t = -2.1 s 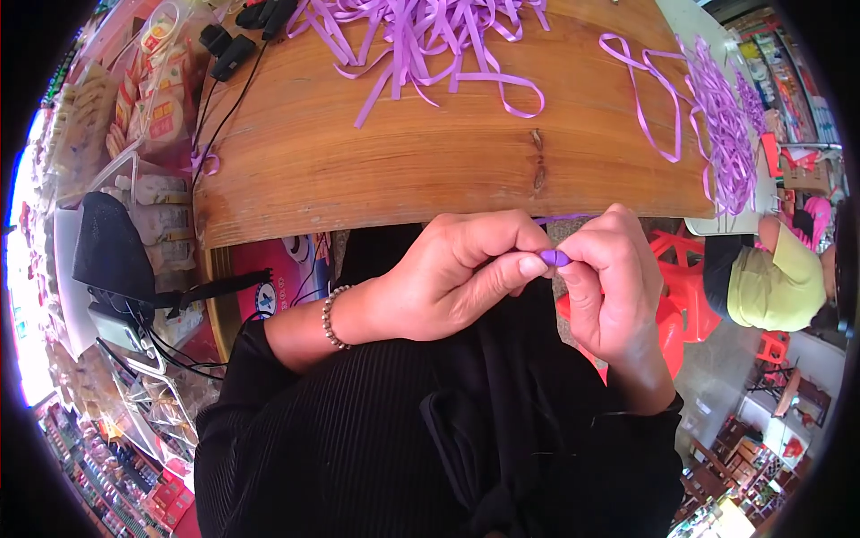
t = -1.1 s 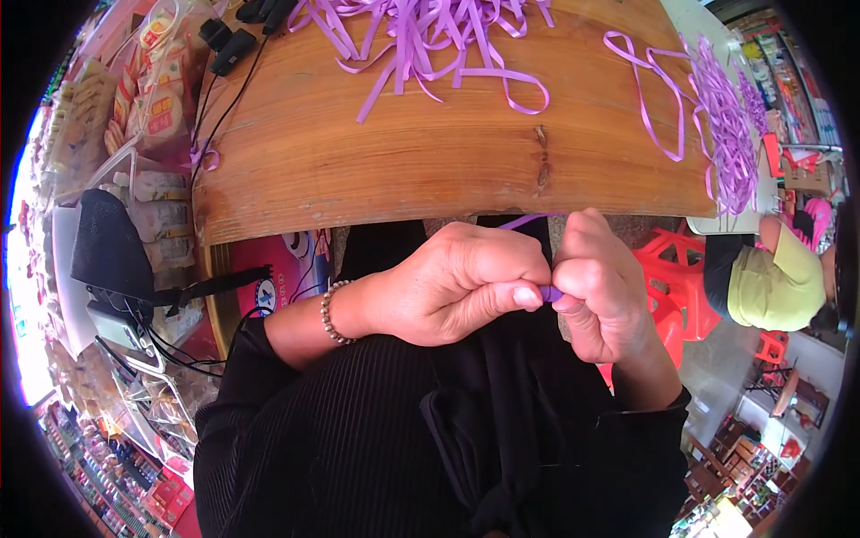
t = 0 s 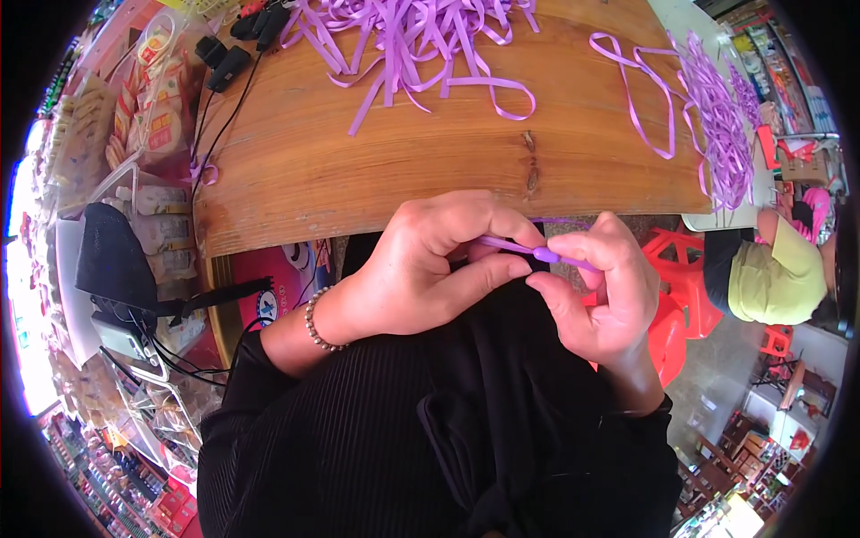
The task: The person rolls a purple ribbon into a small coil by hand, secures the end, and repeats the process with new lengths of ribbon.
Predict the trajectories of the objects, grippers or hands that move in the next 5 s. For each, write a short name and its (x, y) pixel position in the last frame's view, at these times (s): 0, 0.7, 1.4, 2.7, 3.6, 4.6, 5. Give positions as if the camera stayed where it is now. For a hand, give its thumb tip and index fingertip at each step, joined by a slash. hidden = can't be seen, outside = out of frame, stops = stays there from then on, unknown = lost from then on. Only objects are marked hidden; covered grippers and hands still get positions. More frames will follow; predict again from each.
purple ribbon: (544, 254) (543, 252) (737, 124) hidden hidden hidden hidden
purple ribbon: hidden hidden hidden (463, 147) (509, 179) (424, 135) (365, 143)
left hand: (516, 266)/(531, 250) (524, 254)/(529, 250) (469, 210)/(475, 188) (459, 155)/(494, 158) (453, 197)/(464, 198) (283, 106)/(286, 90) (551, 196)/(577, 180)
right hand: (529, 268)/(561, 244) (539, 254)/(555, 243) (793, 120)/(791, 113) (505, 281)/(501, 266) (586, 156)/(560, 150) (601, 180)/(604, 168) (551, 226)/(559, 220)

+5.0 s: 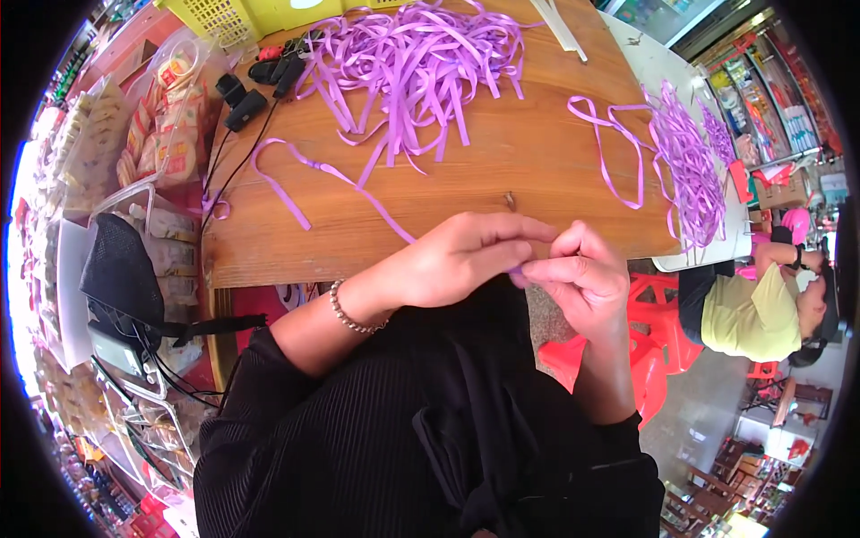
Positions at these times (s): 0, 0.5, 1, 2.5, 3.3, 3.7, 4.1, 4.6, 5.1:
left hand: (527, 250)/(550, 236) (513, 266)/(521, 269) (513, 272)/(523, 257) (505, 256)/(508, 246) (496, 244)/(494, 242) (500, 241)/(496, 234) (503, 227)/(512, 241) (507, 233)/(510, 238) (488, 244)/(484, 250)
right hand: (527, 275)/(533, 270) (532, 287)/(544, 277) (535, 274)/(550, 270) (537, 254)/(543, 250) (533, 250)/(528, 231) (525, 235)/(523, 231) (512, 257)/(510, 253) (506, 258)/(512, 254) (499, 257)/(503, 253)

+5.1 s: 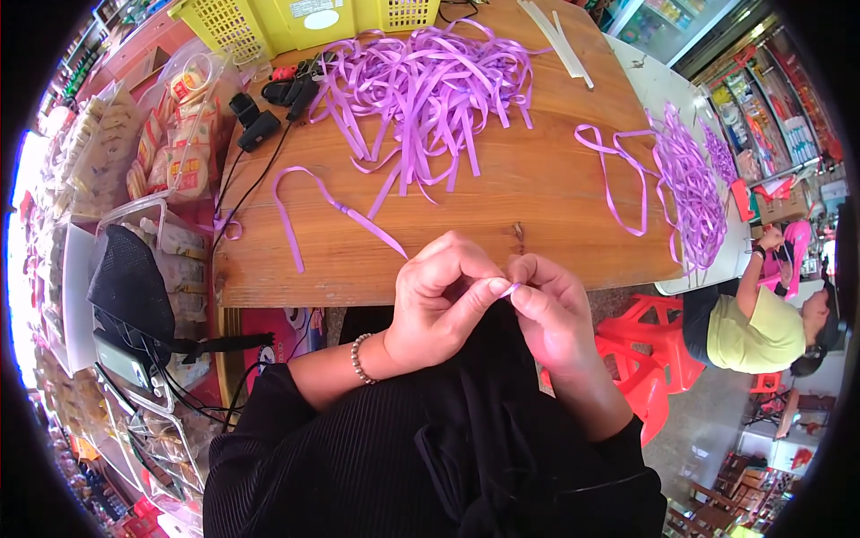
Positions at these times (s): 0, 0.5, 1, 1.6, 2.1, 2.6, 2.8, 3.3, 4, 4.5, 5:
left hand: (500, 278)/(495, 284) (505, 270)/(497, 273) (498, 284)/(504, 275) (495, 288)/(498, 279) (492, 274)/(492, 274) (493, 284)/(497, 279) (494, 286)/(498, 281) (489, 287)/(489, 283) (494, 288)/(497, 287) (491, 288)/(498, 290) (486, 291)/(495, 292)
right hand: (509, 290)/(513, 285) (518, 269)/(518, 279) (527, 274)/(517, 286) (515, 288)/(509, 281) (514, 288)/(516, 285) (512, 288)/(512, 277) (517, 286)/(517, 285) (518, 284)/(523, 281) (522, 287)/(522, 288) (520, 292)/(523, 288) (512, 296)/(515, 286)

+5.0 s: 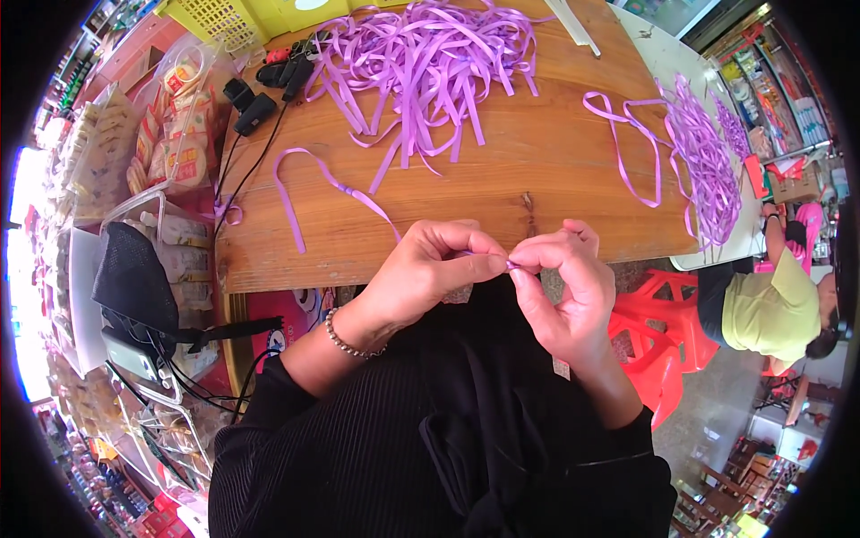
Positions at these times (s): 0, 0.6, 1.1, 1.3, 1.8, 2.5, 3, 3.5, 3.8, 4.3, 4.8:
left hand: (493, 265)/(502, 266) (496, 267)/(504, 264) (495, 263)/(502, 268) (495, 265)/(501, 269) (493, 257)/(499, 267) (486, 240)/(493, 256) (502, 246)/(505, 250) (500, 238)/(500, 239) (499, 239)/(496, 242) (482, 248)/(485, 252) (485, 240)/(498, 251)
right hand: (520, 270)/(523, 259) (528, 263)/(531, 261) (518, 265)/(517, 258) (522, 267)/(522, 259) (520, 263)/(524, 258) (530, 263)/(531, 254) (527, 248)/(527, 244) (524, 241)/(522, 231) (520, 237)/(517, 233) (503, 246)/(505, 244) (512, 249)/(515, 243)

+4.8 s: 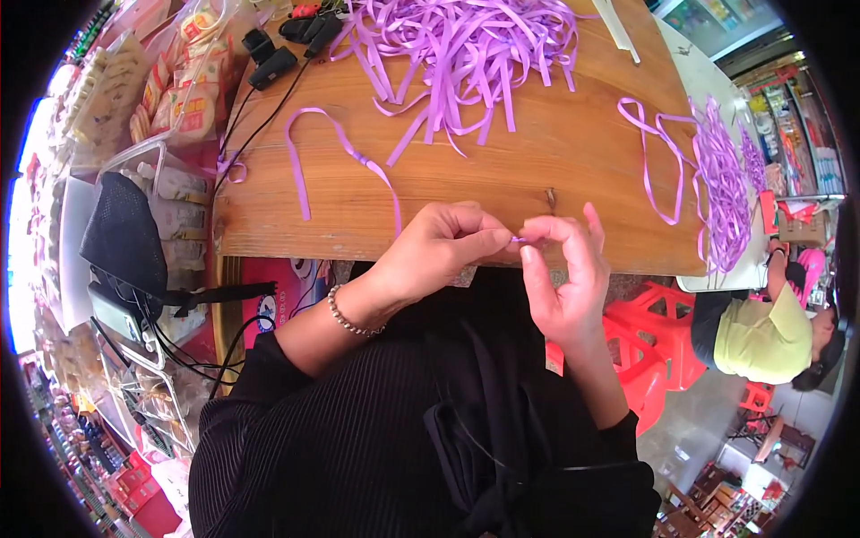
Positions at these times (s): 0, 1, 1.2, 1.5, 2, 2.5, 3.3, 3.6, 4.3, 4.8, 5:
purple ribbon: (386, 180) (385, 181) (385, 182) (384, 182) (382, 179) (437, 196) (479, 243) (493, 229) (474, 234) (484, 220) (485, 219)
left hand: (505, 232)/(517, 245) (507, 244)/(509, 255) (506, 240)/(508, 252) (507, 238)/(506, 253) (504, 244)/(502, 246) (354, 162)/(368, 142) (463, 250)/(474, 240) (485, 275)/(484, 267) (445, 233)/(454, 235) (375, 222)/(374, 231) (365, 218)/(362, 227)
right hand: (532, 245)/(536, 239) (533, 251)/(539, 245) (531, 248)/(534, 244) (527, 247)/(528, 246) (526, 253)/(532, 259) (614, 226)/(611, 230) (486, 229)/(468, 230) (488, 233)/(473, 229) (579, 211)/(562, 199) (622, 209)/(613, 197) (635, 216)/(627, 205)

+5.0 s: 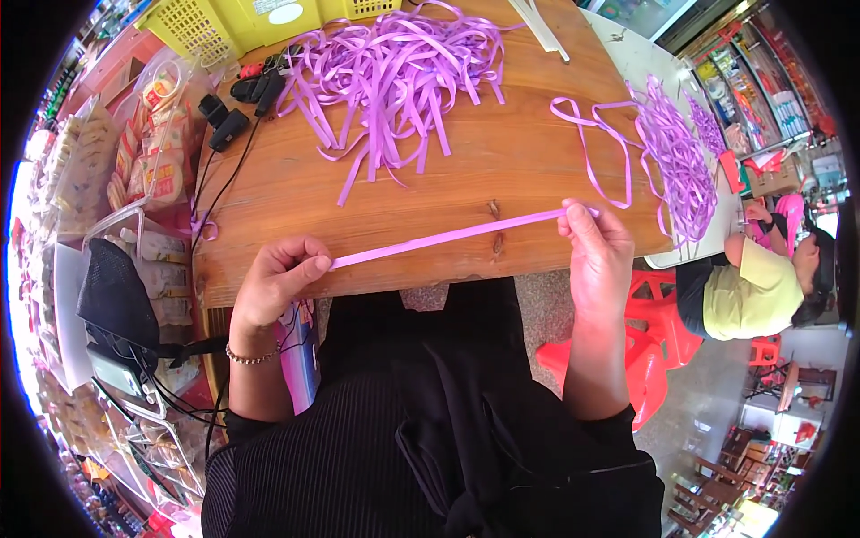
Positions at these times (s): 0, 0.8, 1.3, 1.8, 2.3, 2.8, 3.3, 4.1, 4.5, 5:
purple ribbon: (430, 241) (465, 285) (505, 278) (490, 267) (505, 263) (508, 266) (497, 261) (490, 267) (487, 285) (473, 314)
left hand: (325, 258)/(324, 266) (469, 306)/(490, 257) (485, 279)/(500, 258) (502, 278)/(509, 255) (490, 265)/(491, 260) (487, 267)/(489, 264) (479, 263)/(485, 258) (473, 259)/(474, 260) (485, 260)/(496, 265) (488, 288)/(501, 291)
right hand: (574, 208)/(567, 200) (495, 280)/(507, 283) (525, 261)/(538, 274) (523, 254)/(539, 270) (545, 253)/(541, 240) (513, 273)/(521, 256) (518, 259)/(530, 260) (512, 264)/(509, 253) (508, 277)/(504, 267) (490, 310)/(489, 306)

